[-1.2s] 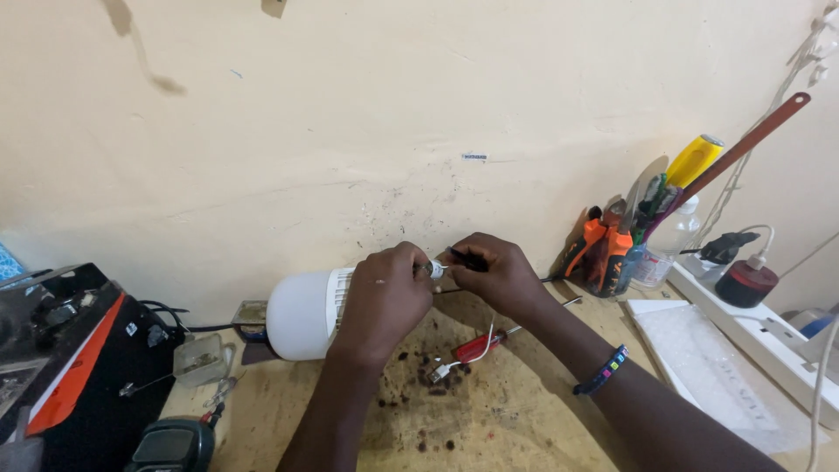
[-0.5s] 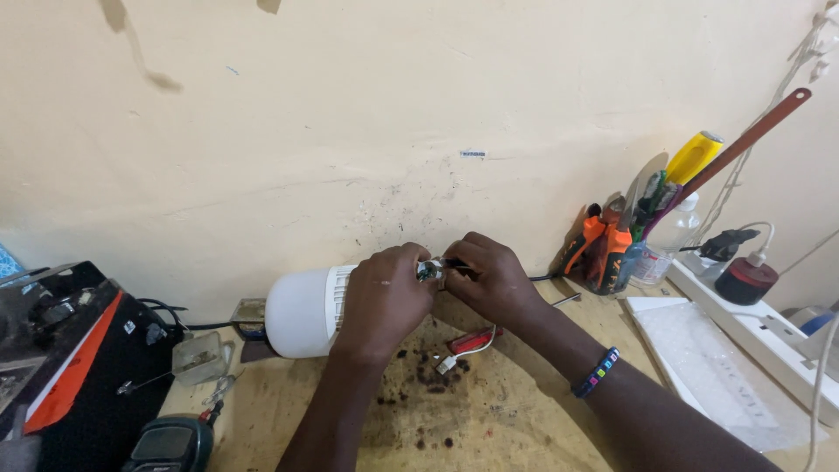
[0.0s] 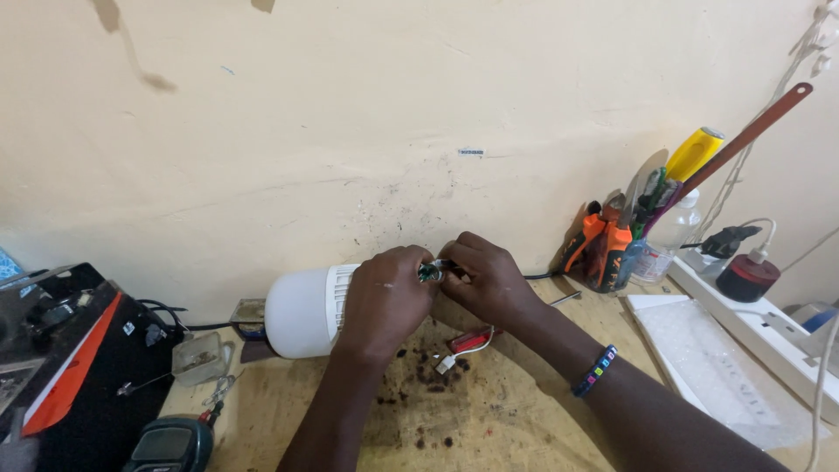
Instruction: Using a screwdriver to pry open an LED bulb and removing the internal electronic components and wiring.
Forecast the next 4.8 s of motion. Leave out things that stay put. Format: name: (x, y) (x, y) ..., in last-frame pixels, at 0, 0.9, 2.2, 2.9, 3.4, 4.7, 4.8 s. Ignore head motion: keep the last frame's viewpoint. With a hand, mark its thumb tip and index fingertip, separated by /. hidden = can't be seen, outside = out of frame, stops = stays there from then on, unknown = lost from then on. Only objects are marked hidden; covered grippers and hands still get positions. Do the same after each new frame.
thin black prying tool: (455, 267) (455, 263) (466, 250) hidden hidden (473, 249) (473, 249)
left hand: (440, 282)/(428, 259) (436, 275)/(422, 259) (435, 277)/(428, 258) (429, 277)/(432, 245) (416, 273)/(420, 259) stops
right hand: (442, 265)/(441, 263) (444, 264)/(440, 265) (444, 266)/(444, 255) (444, 269)/(428, 253) (447, 269)/(435, 255) (462, 273)/(449, 245) (459, 274)/(448, 244)

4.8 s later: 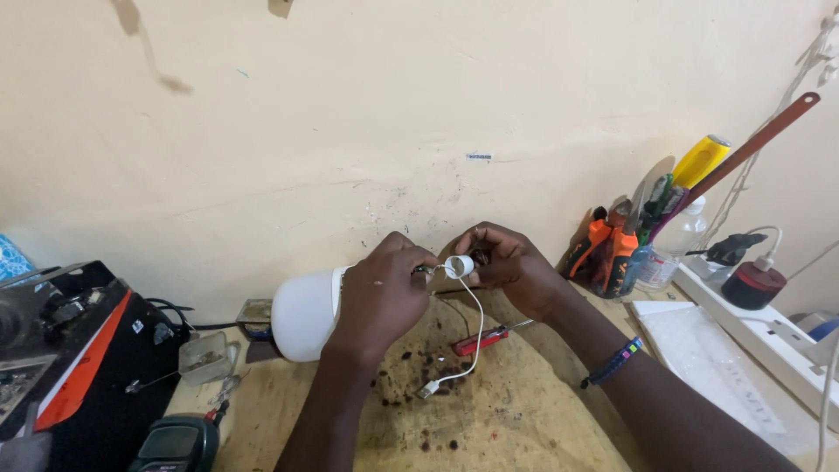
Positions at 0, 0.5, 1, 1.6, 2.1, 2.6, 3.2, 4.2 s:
white bulb cap with USB cable: (459, 266) (454, 260) (453, 263) (451, 262) (432, 252) (437, 251) (452, 273) (453, 274)
thin black prying tool: (480, 254) (474, 251) (478, 251) (475, 259) (478, 273) (481, 286) hidden hidden
left hand: (422, 276)/(436, 266) (423, 278)/(433, 273) (422, 282)/(433, 279) (435, 283)/(435, 276) (422, 257)/(424, 269) (424, 261)/(423, 270) (432, 272)/(424, 287) (422, 276)/(421, 285)
right hand: (465, 279)/(454, 249) (466, 263)/(453, 245) (464, 247)/(450, 254) (459, 243)/(452, 260) (485, 306)/(487, 307) (465, 243)/(453, 238) (443, 292)/(435, 272) (448, 294)/(429, 263)

